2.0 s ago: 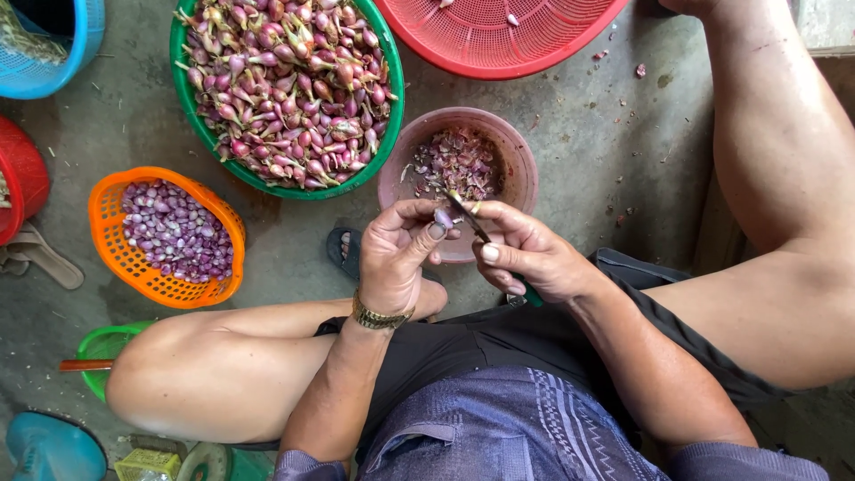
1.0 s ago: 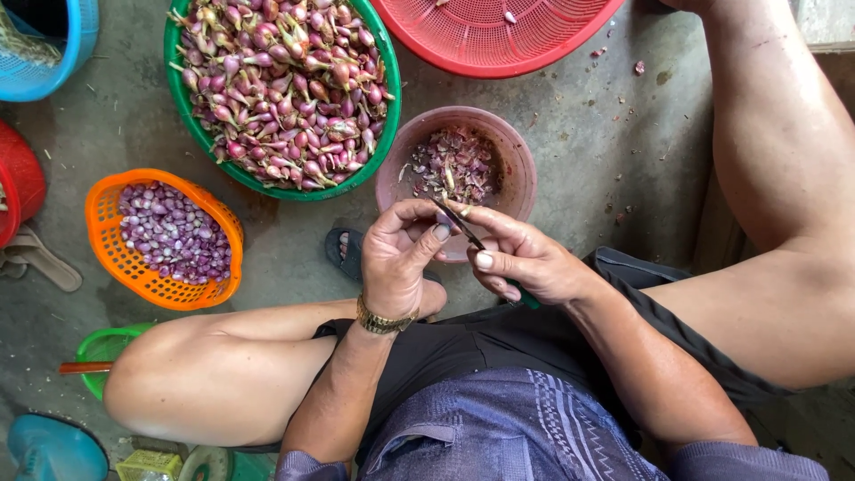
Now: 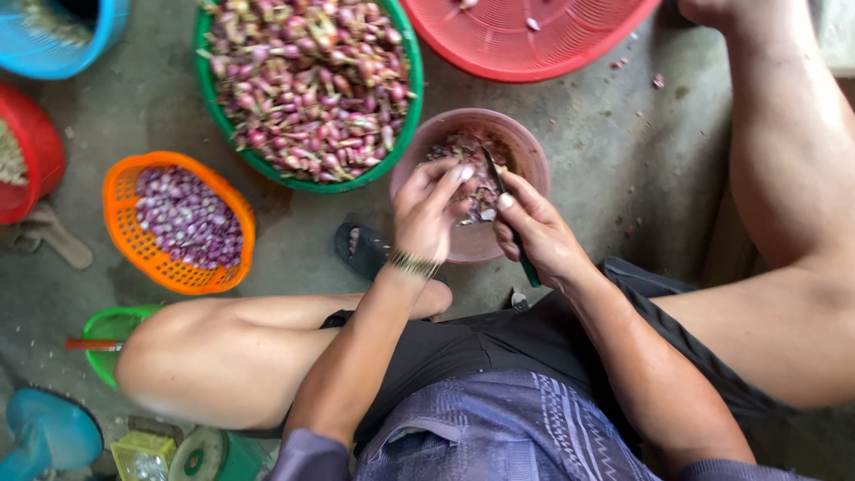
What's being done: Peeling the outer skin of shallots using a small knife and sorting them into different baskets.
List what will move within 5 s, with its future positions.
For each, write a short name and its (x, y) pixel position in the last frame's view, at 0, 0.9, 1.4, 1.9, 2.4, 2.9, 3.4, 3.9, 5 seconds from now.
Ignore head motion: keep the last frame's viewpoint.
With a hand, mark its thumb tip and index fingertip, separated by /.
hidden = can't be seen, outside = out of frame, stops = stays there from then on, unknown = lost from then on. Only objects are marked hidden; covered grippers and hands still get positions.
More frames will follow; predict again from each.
small knife with green handle: (510, 218) (505, 230) (504, 251) (487, 248) (496, 246) (493, 250) (503, 244) (498, 251) (494, 251)
small purple shallot: hidden hidden (310, 108) (436, 201) (456, 219) (453, 220) (465, 215) (455, 212) (458, 216)
left hand: (457, 170)/(453, 162) (319, 107)/(315, 90) (333, 116)/(316, 99) (432, 212)/(422, 194) (459, 227)/(451, 207) (465, 234)/(447, 218) (465, 221)/(455, 202) (455, 219)/(435, 209) (458, 221)/(445, 205)
right hand: (509, 199)/(495, 170) (478, 236)/(483, 189) (482, 234)/(465, 187) (487, 252)/(457, 194) (499, 246)/(467, 207) (494, 264)/(467, 210) (500, 243)/(481, 206) (497, 262)/(472, 200) (496, 265)/(469, 212)

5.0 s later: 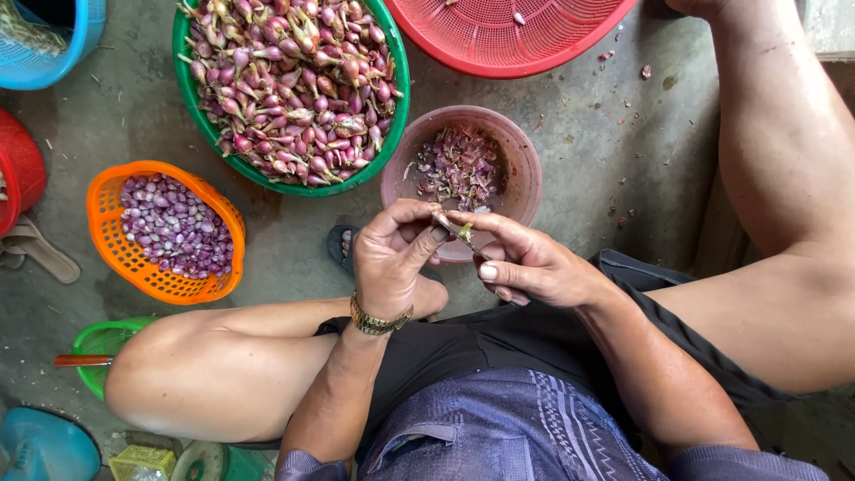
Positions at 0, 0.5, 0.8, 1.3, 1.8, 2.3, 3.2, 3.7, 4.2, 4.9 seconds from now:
small knife with green handle: (481, 255) (492, 248) (491, 246) (489, 252) (488, 242) (510, 215) (577, 186) (573, 188) (561, 190) (497, 250)
small purple shallot: (442, 222) (447, 220) (443, 216) (446, 219) (436, 212) (437, 208) (475, 120) hidden hidden hidden
left hand: (442, 226)/(429, 211) (446, 227)/(439, 211) (447, 224)/(437, 201) (449, 224)/(435, 207) (432, 221)/(427, 205) (429, 217)/(429, 190) (462, 125)/(460, 99) (446, 148)/(445, 148) (448, 149)/(447, 144) (452, 221)/(445, 208)
right hand: (484, 270)/(453, 218) (487, 252)/(461, 208) (486, 252)/(463, 212) (485, 262)/(456, 197) (483, 248)/(464, 200) (501, 211)/(493, 162) (576, 175)/(584, 121) (573, 180)/(582, 125) (556, 180)/(563, 131) (489, 245)/(464, 200)

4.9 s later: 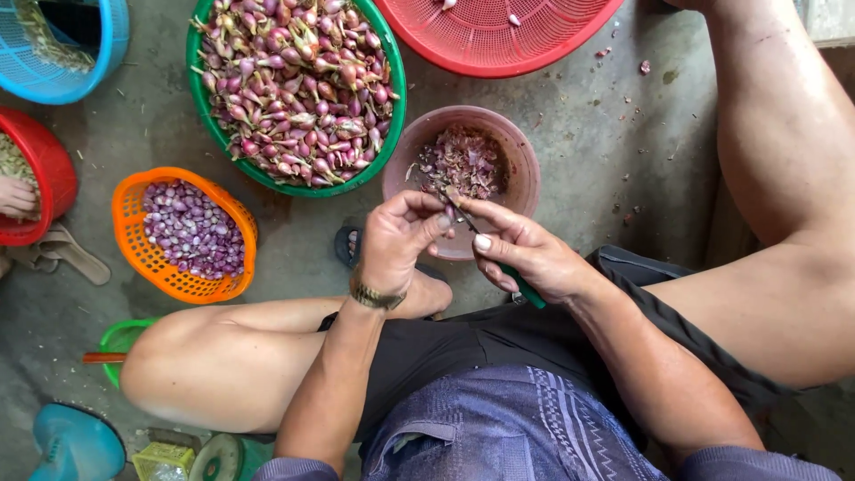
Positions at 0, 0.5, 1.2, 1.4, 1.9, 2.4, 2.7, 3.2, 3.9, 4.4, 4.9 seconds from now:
small knife with green handle: (489, 246) (477, 250) (478, 248) (485, 248) (477, 251) (486, 244) (475, 252) (486, 249) (483, 250) (487, 244) (495, 223)
small purple shallot: (448, 211) (443, 222) (445, 224) (443, 215) (442, 223) (452, 230) (442, 217) (443, 218) (444, 218) (442, 216) (448, 185)
left hand: (447, 219)/(441, 207) (446, 230)/(433, 215) (454, 232)/(438, 225) (441, 218)/(434, 200) (451, 229)/(432, 220) (461, 233)/(451, 223) (437, 221)/(433, 213) (439, 219)/(435, 212) (445, 221)/(433, 208) (442, 221)/(432, 204) (445, 186)/(444, 179)
right hand: (481, 240)/(457, 197) (478, 261)/(451, 213) (474, 261)/(449, 213) (480, 250)/(457, 208) (476, 269)/(453, 213) (479, 247)/(460, 203) (477, 270)/(450, 213) (482, 256)/(458, 212) (477, 262)/(451, 202) (483, 252)/(458, 207) (489, 214)/(479, 168)

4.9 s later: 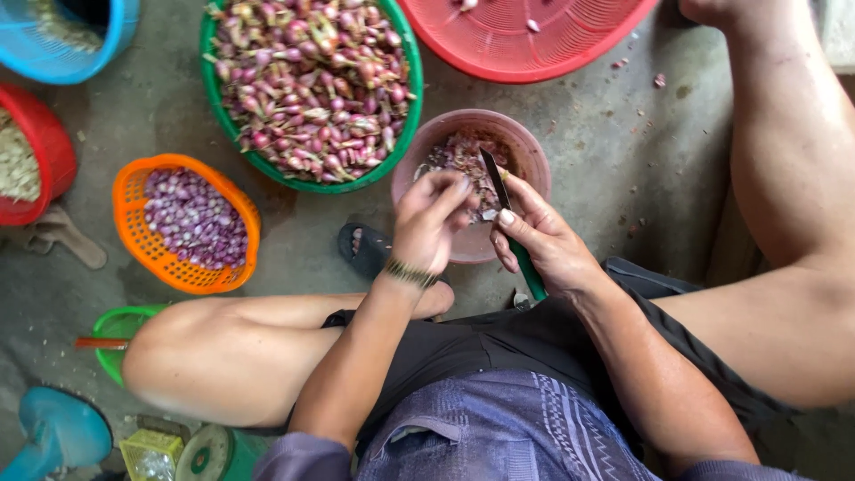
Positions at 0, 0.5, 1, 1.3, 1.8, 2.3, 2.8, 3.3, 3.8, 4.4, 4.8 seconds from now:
small knife with green handle: (510, 223) (509, 225) (503, 255) (485, 252) (491, 247) (504, 239) (493, 248) (512, 238) (497, 244) (501, 235) (515, 212)
small purple shallot: hidden hidden (365, 143) (445, 219) (453, 222) (449, 209) (457, 219) (459, 216) (459, 215) (456, 208) (443, 193)
left hand: (461, 183)/(459, 177) (326, 130)/(315, 135) (360, 140)/(362, 130) (443, 225)/(437, 207) (462, 227)/(447, 219) (442, 204)/(451, 186) (470, 221)/(448, 213) (455, 213)/(459, 206) (456, 219)/(444, 203) (455, 215)/(448, 198) (437, 190)/(434, 181)
right hand: (505, 214)/(496, 167) (481, 230)/(481, 224) (484, 227)/(463, 187) (485, 259)/(455, 205) (490, 259)/(460, 211) (505, 242)/(484, 205) (495, 264)/(469, 214) (503, 234)/(487, 194) (495, 250)/(471, 207) (499, 239)/(482, 194) (509, 204)/(504, 157)

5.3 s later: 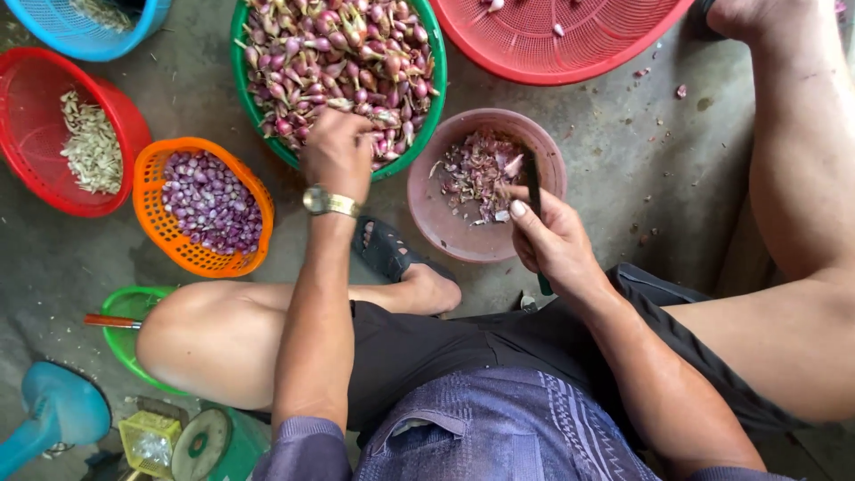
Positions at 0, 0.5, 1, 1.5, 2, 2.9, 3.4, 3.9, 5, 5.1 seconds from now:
small knife with green handle: (537, 220) (510, 236) (517, 244) (507, 247) (512, 248) (521, 235) (522, 245) (528, 249) (522, 245) (525, 239)
small purple shallot: hidden hidden hidden (469, 206) (470, 217) (487, 210) (480, 214) stops
left hand: (366, 140)/(370, 130) (389, 128)/(386, 120) (379, 118)/(378, 109) (473, 217)/(462, 194) (475, 223)/(462, 205) (488, 216)/(481, 200) (478, 220)/(467, 202) (477, 222)/(466, 210) (474, 216)/(467, 202) (472, 214)/(465, 206)
right hand: (521, 205)/(502, 187) (494, 230)/(485, 182) (498, 229)/(488, 182) (503, 249)/(478, 197) (507, 263)/(485, 204) (516, 239)/(504, 201) (516, 250)/(494, 197) (526, 249)/(504, 196) (517, 251)/(495, 196) (522, 243)/(500, 195)

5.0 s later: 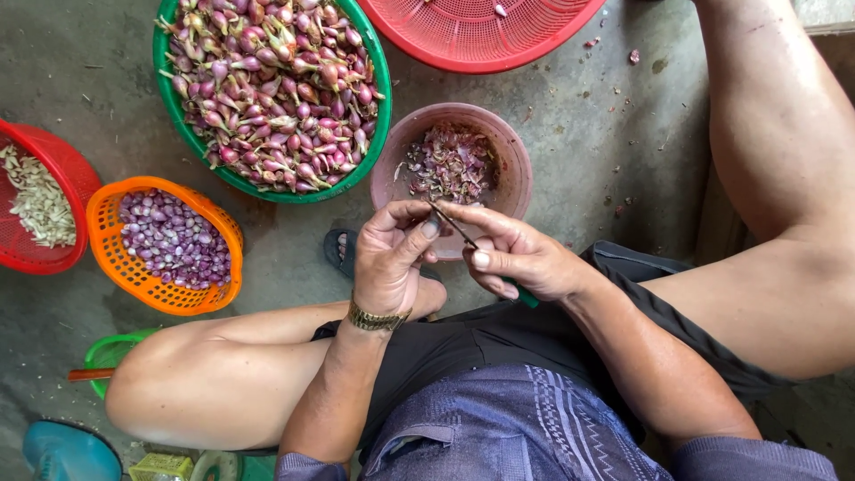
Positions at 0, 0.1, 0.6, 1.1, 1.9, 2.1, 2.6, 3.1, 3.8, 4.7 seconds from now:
small knife with green handle: (480, 251) (484, 243) (480, 252) (490, 243) (491, 237) (487, 245) (477, 251) (497, 218) (491, 219) (476, 241)
small purple shallot: (434, 219) (433, 218) (439, 227) (438, 222) (446, 214) (440, 220) (437, 218) (437, 205) (439, 161) hidden
left hand: (431, 224)/(422, 209) (429, 222)/(421, 214) (448, 235)/(431, 228) (437, 225)/(427, 217) (437, 227)/(434, 208) (430, 226)/(424, 217) (432, 224)/(422, 212) (426, 207)/(428, 193) (424, 160)/(426, 155) (264, 140)/(262, 146)
right hand: (476, 258)/(445, 204) (482, 247)/(451, 200) (475, 263)/(445, 210) (489, 250)/(464, 200) (489, 240)/(465, 198) (482, 251)/(458, 209) (476, 263)/(447, 202) (492, 207)/(476, 156) (491, 200)/(472, 165) (456, 239)/(439, 190)

